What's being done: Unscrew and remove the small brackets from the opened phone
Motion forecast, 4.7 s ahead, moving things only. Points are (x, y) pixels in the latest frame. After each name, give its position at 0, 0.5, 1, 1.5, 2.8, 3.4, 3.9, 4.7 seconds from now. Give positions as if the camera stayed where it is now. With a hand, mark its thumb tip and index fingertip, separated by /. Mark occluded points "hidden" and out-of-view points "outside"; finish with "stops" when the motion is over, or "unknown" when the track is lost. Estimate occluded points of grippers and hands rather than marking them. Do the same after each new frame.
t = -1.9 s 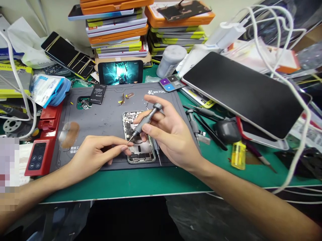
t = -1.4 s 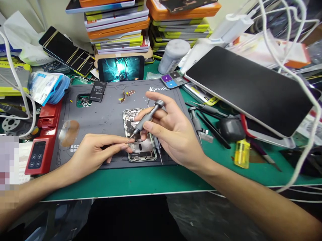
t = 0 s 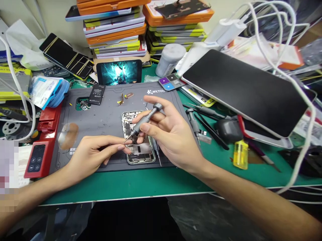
gray precision screwdriver: (145, 120) (145, 121) (145, 120) (137, 134) (133, 134) (131, 139) (129, 141) (161, 111)
left hand: (123, 144)/(130, 142) (123, 144)/(131, 144) (125, 147)/(130, 143) (110, 127)/(105, 145) (117, 135)/(111, 151) (127, 156)/(121, 162) (129, 160)/(124, 163) (131, 163)/(132, 156)
right hand: (139, 124)/(144, 101) (138, 125)/(143, 101) (143, 119)/(144, 100) (131, 144)/(131, 121) (137, 136)/(121, 125) (138, 139)/(121, 131) (132, 146)/(117, 135) (159, 109)/(154, 104)

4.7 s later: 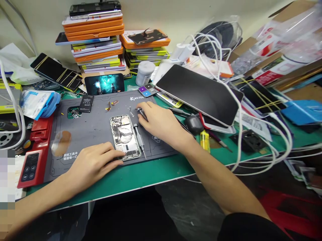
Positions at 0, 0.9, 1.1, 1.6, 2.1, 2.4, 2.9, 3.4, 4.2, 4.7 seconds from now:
gray precision screwdriver: (143, 114) (142, 113) (145, 114) (143, 119) (143, 119) (143, 119) (141, 124) (149, 128) stops
gray precision screwdriver: (167, 121) (167, 121) (167, 121) (167, 121) (167, 121) (167, 121) (167, 121) (169, 122) (162, 130) (138, 147)
left hand: (122, 161)/(123, 156) (111, 142)/(103, 160) (111, 143)/(103, 159) (113, 146)/(105, 161) (114, 147)/(106, 162) (114, 148)/(106, 162) (114, 148)/(107, 162) (115, 148)/(107, 162) (115, 148)/(115, 149) (119, 153)/(122, 147)
right hand: (141, 113)/(137, 110) (143, 115)/(140, 107) (147, 118)/(143, 113) (171, 106)/(165, 108) (133, 133)/(140, 135) (134, 133)/(140, 138) (140, 128)/(141, 133) (169, 113)/(170, 118) (158, 131)/(168, 110) (133, 151)/(142, 137)

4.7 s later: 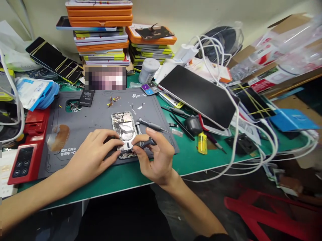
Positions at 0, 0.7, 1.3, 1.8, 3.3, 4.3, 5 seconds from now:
gray precision screwdriver: (144, 144) (133, 146) (145, 151) (150, 146) (154, 141) (163, 142) (153, 145)
left hand: (120, 151)/(122, 144) (119, 151)/(122, 145) (130, 150)/(124, 149) (129, 150)/(124, 151) (126, 145)/(122, 152) (133, 148)/(133, 149) (129, 140)/(128, 145)
right hand: (136, 148)/(151, 133) (125, 148)/(126, 138) (136, 152)/(141, 136) (140, 150)/(160, 132) (148, 146)/(151, 130) (143, 146)/(169, 128) (139, 151)/(156, 132)

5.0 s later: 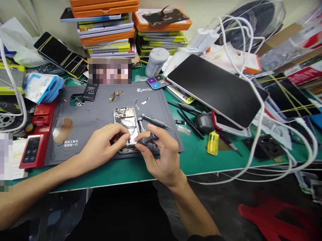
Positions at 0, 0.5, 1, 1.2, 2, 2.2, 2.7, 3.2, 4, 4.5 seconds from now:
gray precision screwdriver: (146, 140) (144, 141) (142, 143) (143, 142) (159, 136) (163, 136) (153, 139) (153, 139) (147, 146) (151, 142)
left hand: (128, 135)/(127, 140) (127, 135)/(124, 143) (130, 138)/(127, 142) (130, 140)/(129, 142) (134, 145)/(133, 145) (134, 146)/(135, 145) (132, 146)/(136, 145) (134, 148)/(135, 145) stops
right hand: (137, 146)/(152, 128) (135, 146)/(146, 129) (144, 150)/(144, 132) (144, 149)/(145, 130) (151, 142)/(176, 122) (156, 142)/(180, 122) (148, 144)/(159, 126) (149, 144)/(160, 125) (148, 150)/(145, 136) (142, 146)/(155, 129)

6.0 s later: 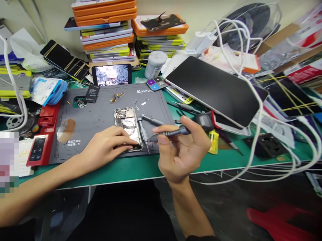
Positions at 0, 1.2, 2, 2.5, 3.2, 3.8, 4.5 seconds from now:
gray precision screwdriver: (155, 122) (155, 122) (155, 122) (155, 122) (149, 122) (110, 121) (101, 124)
gray precision screwdriver: (169, 134) (141, 136) (177, 120) (178, 116) (177, 118) stops
small black phone component: (135, 145) hidden (89, 126) stops
left hand: (132, 145)/(137, 145) (115, 136)/(112, 135) (115, 141)/(117, 139) (118, 145)/(119, 141) (118, 146)/(118, 144) (112, 138)/(113, 138) (113, 139)/(112, 141)
right hand: (156, 138)/(185, 120) (132, 143)/(149, 125) (171, 125)/(184, 107) (171, 118)/(177, 104) (151, 120)/(151, 117) (123, 132)/(124, 110) (118, 133)/(109, 117)

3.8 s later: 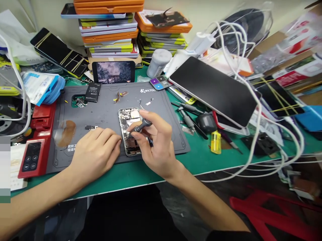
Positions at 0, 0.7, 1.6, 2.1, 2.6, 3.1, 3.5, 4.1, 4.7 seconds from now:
gray precision screwdriver: (140, 126) (128, 130) (135, 133) (138, 129) (134, 133) (134, 130) (137, 131) (153, 127) (160, 125)
left hand: (119, 141)/(118, 141) (120, 142)/(117, 144) (124, 143)/(120, 141) (122, 142)/(120, 143) (122, 143)/(119, 144) (122, 143)/(119, 143) (122, 142)/(120, 142) (126, 139)/(124, 139) (127, 139)/(124, 141)
right hand: (134, 135)/(141, 111) (128, 136)/(123, 119) (133, 140)/(144, 118) (137, 137)/(147, 113) (132, 136)/(137, 117) (135, 135)/(134, 115) (140, 137)/(140, 115) (141, 136)/(155, 110) (145, 134)/(161, 107)

